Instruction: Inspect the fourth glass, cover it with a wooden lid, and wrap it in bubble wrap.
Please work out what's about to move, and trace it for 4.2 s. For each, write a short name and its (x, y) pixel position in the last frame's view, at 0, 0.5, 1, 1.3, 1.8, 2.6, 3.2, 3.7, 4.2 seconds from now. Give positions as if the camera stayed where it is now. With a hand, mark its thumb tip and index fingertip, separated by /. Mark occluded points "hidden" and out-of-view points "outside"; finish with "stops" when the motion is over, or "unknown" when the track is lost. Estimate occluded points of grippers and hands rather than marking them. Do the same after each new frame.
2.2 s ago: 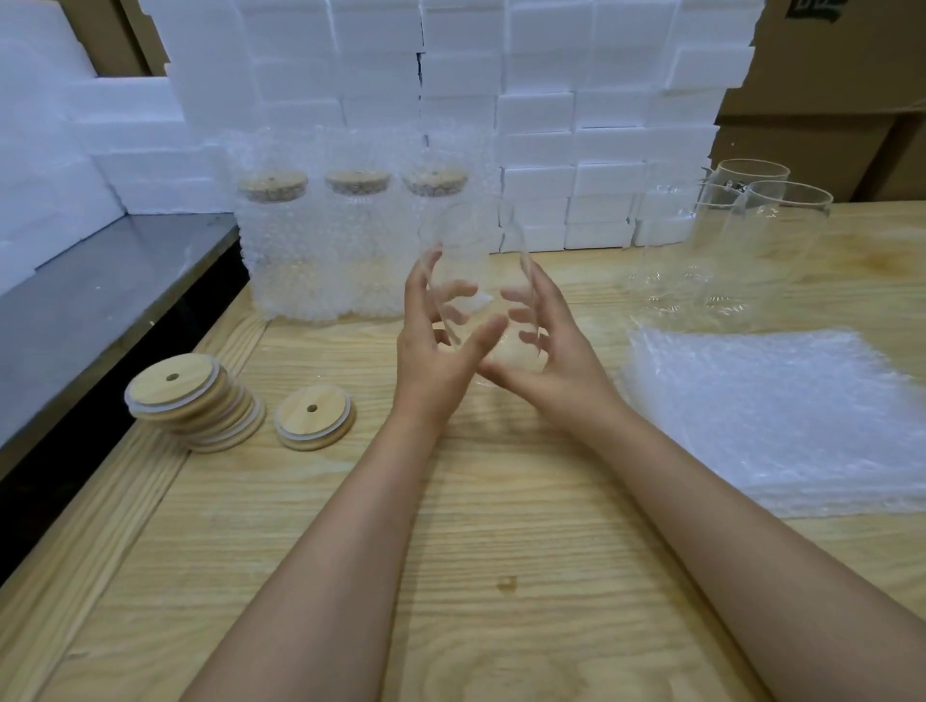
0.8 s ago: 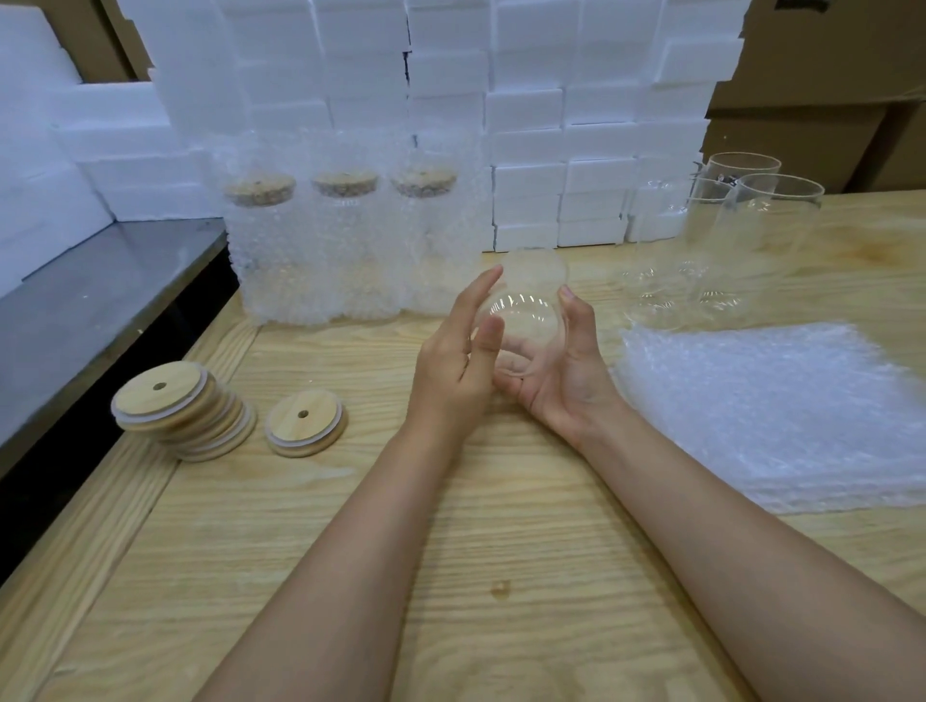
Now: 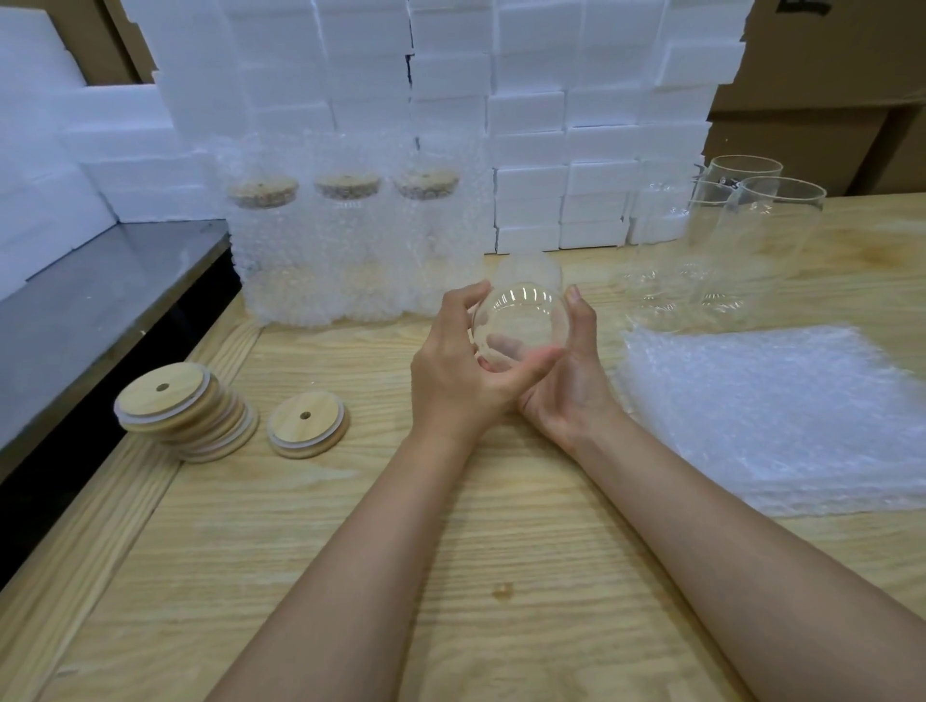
clear drinking glass: (521, 317) (520, 313) (523, 313) (518, 313) (530, 312) (515, 313) (532, 312) (506, 301) (493, 295)
left hand: (565, 348)/(488, 283) (480, 292)/(482, 289) (541, 320)/(480, 284) (522, 311)/(479, 309) (472, 305)/(487, 281) (563, 336)/(482, 284) (567, 337)/(495, 262) (450, 286)/(507, 300) (455, 296)/(470, 275)
right hand: (561, 288)/(487, 325) (556, 293)/(496, 338) (562, 287)/(488, 303) (537, 284)/(549, 294) (566, 285)/(532, 287) (561, 293)/(471, 334) (580, 281)/(513, 302) (531, 310)/(539, 268) (520, 318)/(544, 279)

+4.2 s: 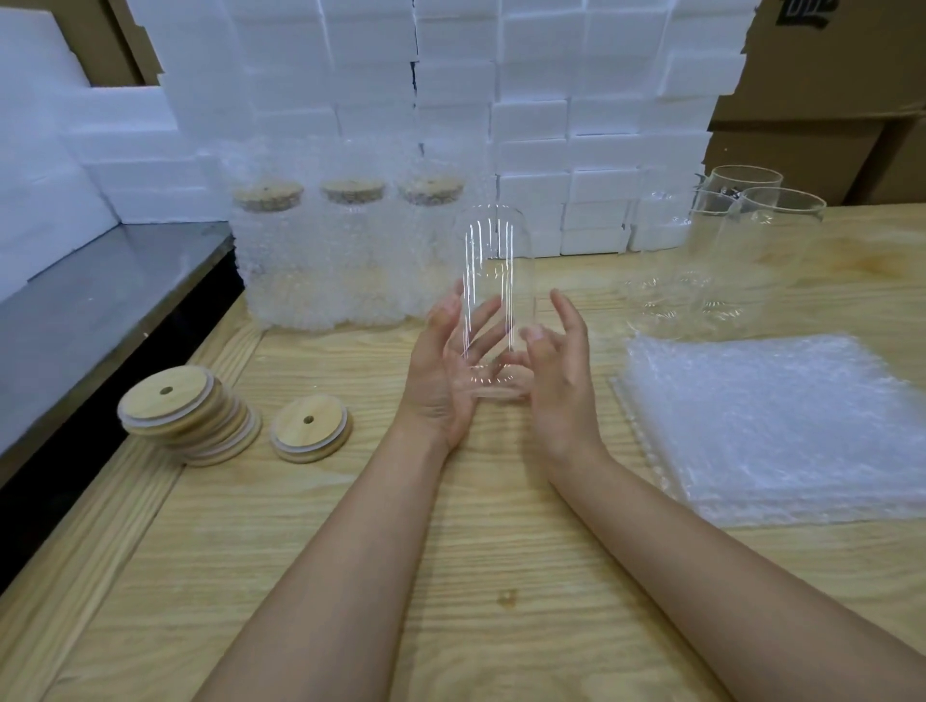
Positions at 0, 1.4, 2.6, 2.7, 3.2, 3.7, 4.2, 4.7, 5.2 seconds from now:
left hand: (460, 302)/(475, 281) (512, 331)/(481, 289) (478, 302)/(468, 283) (483, 308)/(471, 281) (460, 307)/(477, 295) (475, 309)/(473, 293) (458, 310)/(472, 291) (471, 313)/(491, 304) (460, 309)/(474, 291)
right hand: (525, 325)/(549, 286) (498, 338)/(561, 326) (536, 320)/(545, 316) (502, 329)/(550, 313) (538, 325)/(547, 321) (534, 318)/(547, 319) (521, 328)/(549, 313) (551, 332)/(542, 335) (511, 327)/(549, 322)

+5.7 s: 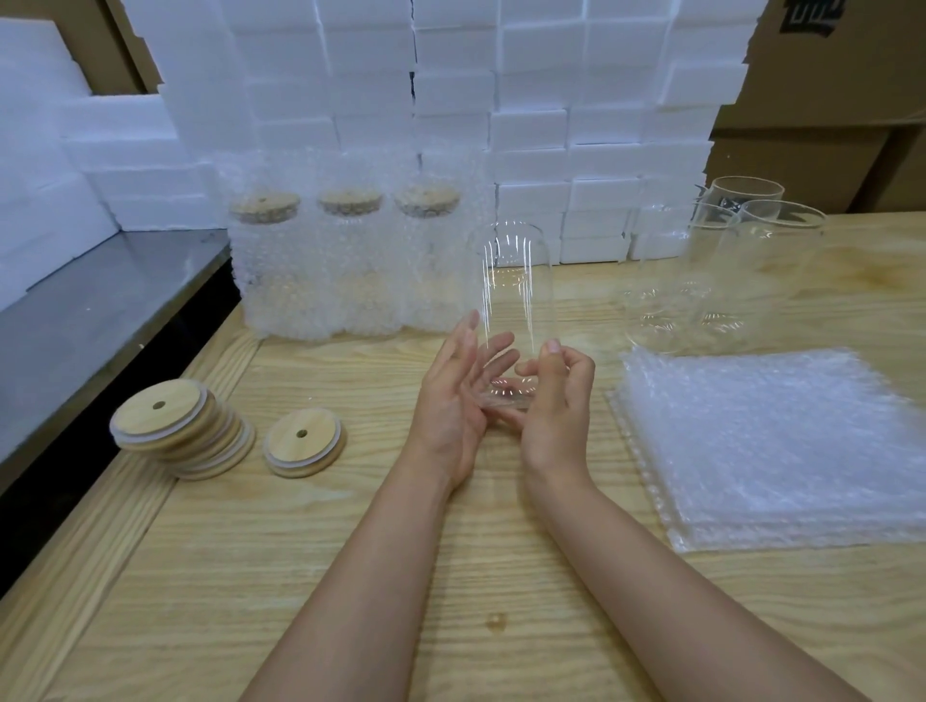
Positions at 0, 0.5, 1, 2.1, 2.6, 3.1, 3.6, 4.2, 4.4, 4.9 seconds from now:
clear drinking glass: (514, 314) (506, 317) (519, 315) (511, 312) (501, 310) (508, 311) (501, 316) (502, 320) (490, 321) (498, 316)
left hand: (475, 333)/(482, 310) (486, 344)/(474, 308) (471, 328)/(500, 328) (465, 325)/(501, 326) (476, 330)/(486, 321) (463, 324)/(481, 321) (498, 330)/(471, 313) (497, 323)/(475, 311) (506, 348)/(463, 305) (513, 366)/(460, 291)
right hand: (542, 340)/(537, 350) (490, 343)/(543, 324) (557, 337)/(539, 326) (547, 336)/(539, 332) (500, 354)/(541, 307) (551, 341)/(533, 322) (522, 333)/(528, 318) (503, 344)/(525, 325) (474, 363)/(514, 316) (468, 385)/(515, 305)

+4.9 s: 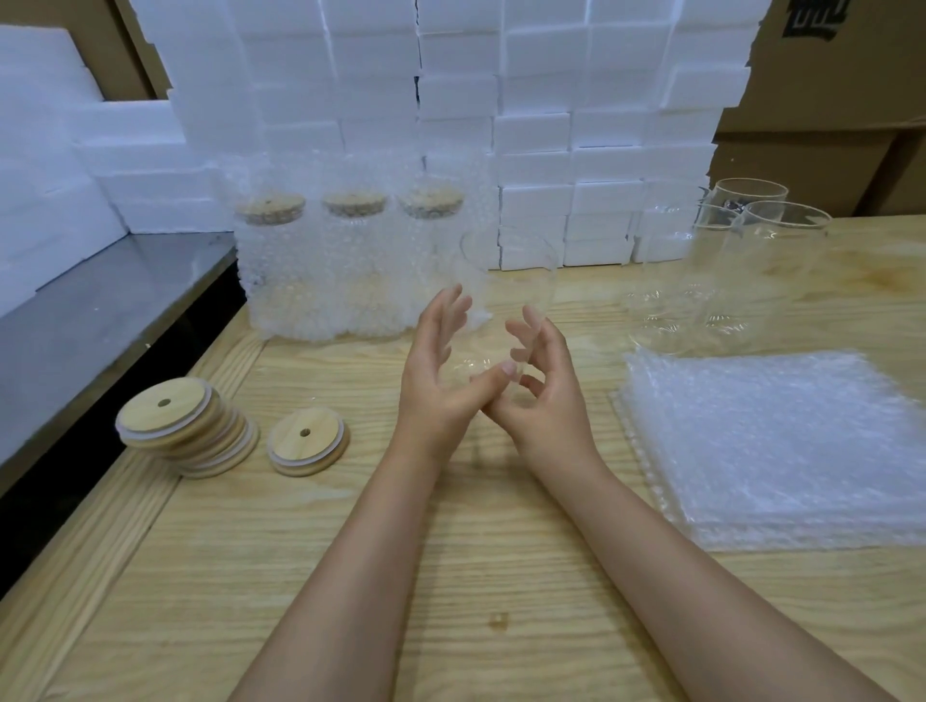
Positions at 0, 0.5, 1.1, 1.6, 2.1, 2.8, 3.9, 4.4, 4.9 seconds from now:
clear drinking glass: (501, 316) (507, 341) (493, 331) (489, 352) (479, 337) (510, 343) (493, 334) (500, 346) (493, 322)
left hand: (515, 364)/(463, 290) (519, 385)/(470, 291) (526, 383)/(468, 298) (530, 390)/(455, 297) (530, 384)/(468, 290) (516, 387)/(471, 287) (534, 379)/(461, 295) (522, 387)/(453, 297) (525, 368)/(458, 289)
right hand: (471, 384)/(518, 305) (464, 394)/(515, 308) (464, 390)/(524, 293) (488, 384)/(514, 298) (482, 382)/(520, 293) (473, 392)/(521, 311) (478, 386)/(522, 299) (485, 388)/(529, 300) (466, 388)/(545, 291)

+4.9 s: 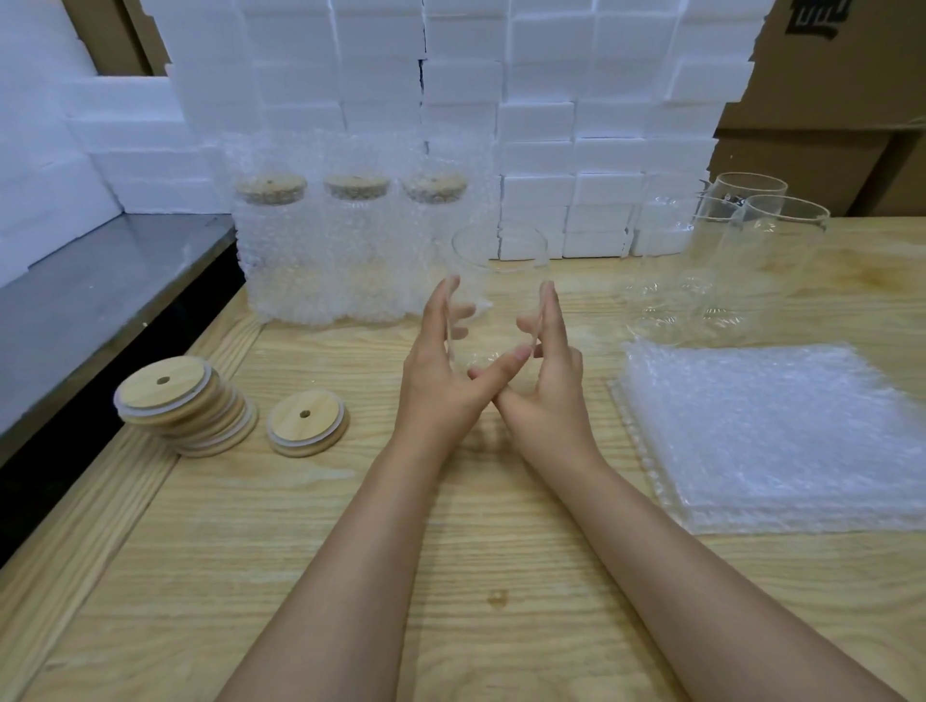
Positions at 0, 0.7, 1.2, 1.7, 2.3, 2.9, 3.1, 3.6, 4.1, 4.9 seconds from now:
clear drinking glass: (496, 307) hidden hidden (504, 322) (507, 326) (509, 324) (510, 324) (499, 313) stops
round wooden lid: (307, 420) (307, 420) (313, 421) (469, 203) (512, 245) (513, 247) (513, 246) (503, 233) stops
bubble wrap pouch: (776, 423) (776, 423) (776, 423) (776, 423) (776, 423) (776, 423) (776, 423) (776, 423) (759, 413) (547, 398)

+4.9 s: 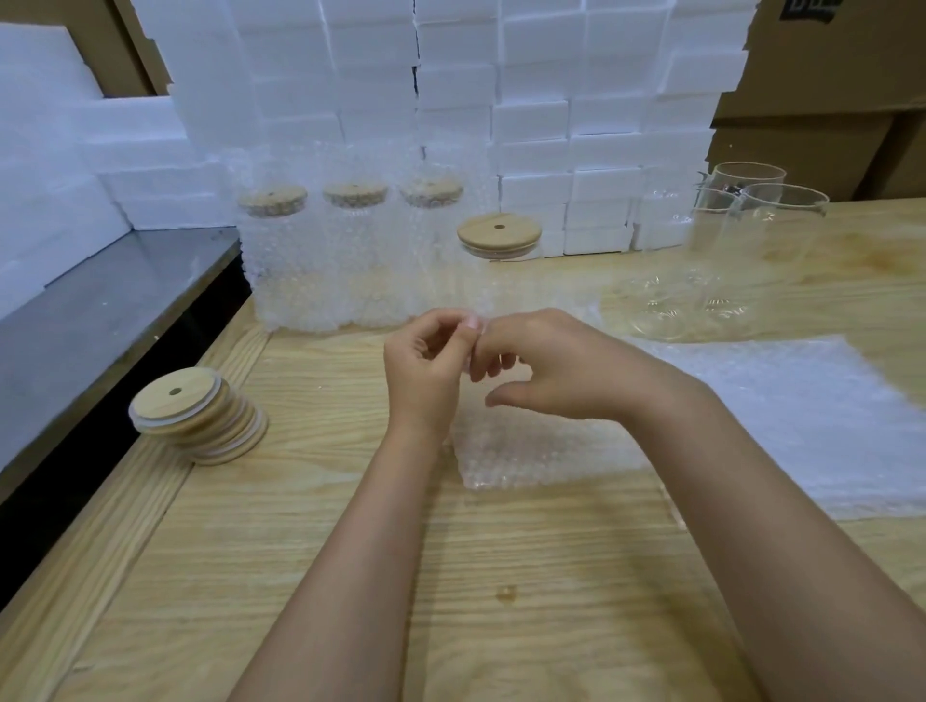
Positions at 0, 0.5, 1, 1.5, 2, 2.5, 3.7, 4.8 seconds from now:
clear drinking glass: (498, 308) (498, 308) (498, 308) (498, 308) (502, 311) (593, 206) (571, 253) (536, 296)
round wooden lid: (499, 233) (499, 233) (499, 233) (499, 233) (503, 234) (658, 118) (607, 146) (539, 195)
bubble wrap pouch: (547, 395) (545, 402) (537, 427) (542, 429) (538, 431) (542, 430) (560, 425) (520, 359)
left hand: (473, 319)/(483, 327) (453, 314)/(469, 329) (452, 324)/(469, 285) (463, 342)/(479, 350) (475, 345)/(487, 358) (475, 316)/(490, 352) (550, 360)/(489, 284) (521, 352)/(499, 322)
right hand: (483, 399)/(475, 385) (511, 347)/(520, 345) (498, 366)/(521, 372) (524, 249)/(527, 228) (480, 299)/(519, 226) (610, 178)/(681, 126) (581, 207)/(632, 142) (522, 255)/(560, 181)

